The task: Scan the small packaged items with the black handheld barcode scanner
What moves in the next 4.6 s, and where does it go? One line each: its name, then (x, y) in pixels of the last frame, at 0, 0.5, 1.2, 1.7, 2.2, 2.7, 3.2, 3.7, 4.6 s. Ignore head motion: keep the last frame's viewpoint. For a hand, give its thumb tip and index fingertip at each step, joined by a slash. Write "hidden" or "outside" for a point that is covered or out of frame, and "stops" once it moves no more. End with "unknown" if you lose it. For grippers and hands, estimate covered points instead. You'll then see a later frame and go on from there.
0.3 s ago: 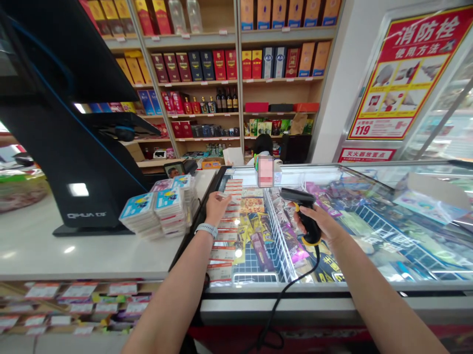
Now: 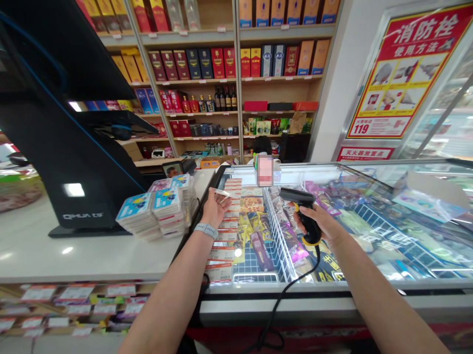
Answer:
black handheld barcode scanner: (302, 206) (301, 206) (294, 206) (285, 207) (283, 207) (284, 203) (315, 173) (297, 178) (273, 219)
small blue-labeled plastic box: (222, 193) (231, 199) (236, 192) (238, 191) (237, 191) (241, 192) (240, 177) (237, 180) (245, 190)
left hand: (212, 188)/(225, 192) (230, 198)/(233, 195) (237, 201)/(233, 187) (243, 204)/(236, 183) (237, 205)/(235, 184) (239, 204)/(236, 186) (241, 191)/(234, 174) (240, 192)/(230, 175) (247, 202)/(238, 186)
right hand: (300, 208)/(290, 205) (300, 210)/(292, 207) (291, 218)/(296, 225) (284, 224)/(291, 224) (284, 221)/(291, 223) (285, 217)/(290, 219) (311, 187)/(316, 181) (304, 191)/(303, 182) (290, 228)/(280, 215)

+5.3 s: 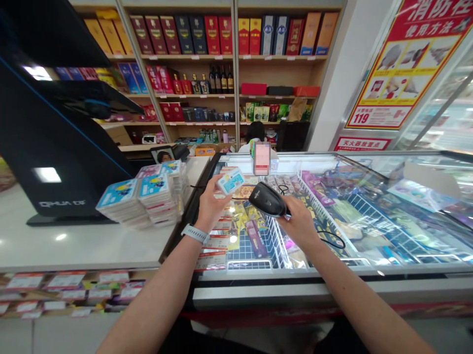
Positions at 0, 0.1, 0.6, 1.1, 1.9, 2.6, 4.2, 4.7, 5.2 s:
black handheld barcode scanner: (269, 200) (269, 201) (269, 201) (268, 200) (269, 199) (268, 200) (281, 192) (283, 192) (287, 190)
small blue-labeled plastic box: (231, 181) (231, 181) (229, 179) (225, 177) (225, 177) (227, 177) hidden (306, 194) (306, 194)
right hand: (280, 213)/(274, 201) (279, 213)/(274, 202) (279, 214)/(274, 206) (279, 215)/(275, 207) (279, 214)/(276, 207) (278, 214)/(275, 206) (289, 207)/(289, 193) (291, 206)/(291, 191) (293, 204)/(295, 193)

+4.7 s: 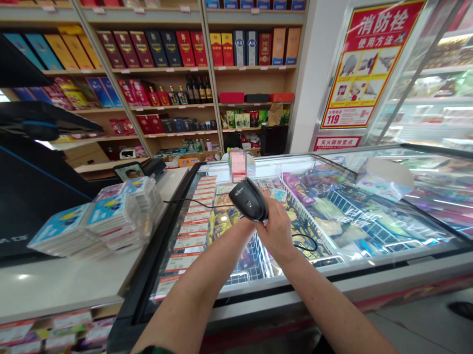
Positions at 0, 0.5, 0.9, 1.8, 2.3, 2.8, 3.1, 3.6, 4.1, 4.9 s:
black handheld barcode scanner: (249, 201) (253, 198) (243, 206) (241, 211) (240, 211) (240, 212) (242, 210) (241, 210) stops
small blue-labeled plastic box: (61, 224) (61, 224) (61, 224) (61, 224) (58, 227) (54, 210) (168, 192) (203, 194) (195, 208) (201, 201)
left hand: (270, 204)/(267, 195) (246, 214)/(252, 213) (194, 250)/(206, 252) (79, 248)/(44, 229) (48, 251)/(58, 230) (35, 239)/(37, 223) (154, 202)/(164, 199) (195, 198)/(194, 198) (192, 209)/(194, 200) (208, 213)/(203, 201)
right hand: (258, 214)/(257, 199) (259, 212)/(261, 200) (252, 220)/(250, 207) (250, 224)/(247, 212) stops

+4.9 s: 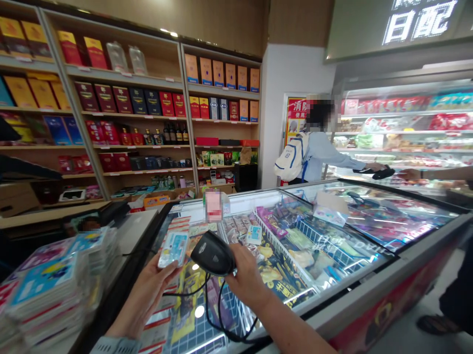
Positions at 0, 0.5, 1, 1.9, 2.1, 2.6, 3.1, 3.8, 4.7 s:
small blue-labeled plastic box: (174, 249) (174, 245) (169, 241) stops
left hand: (181, 262)/(176, 248) (176, 258)/(168, 246) (171, 256)/(157, 241) (169, 260)/(156, 239) (169, 260)/(156, 239) (168, 259)/(154, 239) stops

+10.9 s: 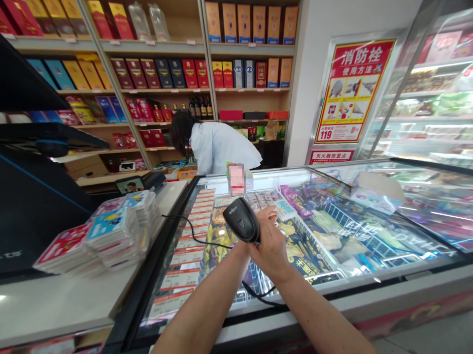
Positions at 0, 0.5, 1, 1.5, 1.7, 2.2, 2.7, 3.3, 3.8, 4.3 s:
small blue-labeled plastic box: (106, 225) (106, 225) (106, 225) (106, 225) (106, 225) (112, 223) (124, 227) (184, 223) (203, 215) (199, 217)

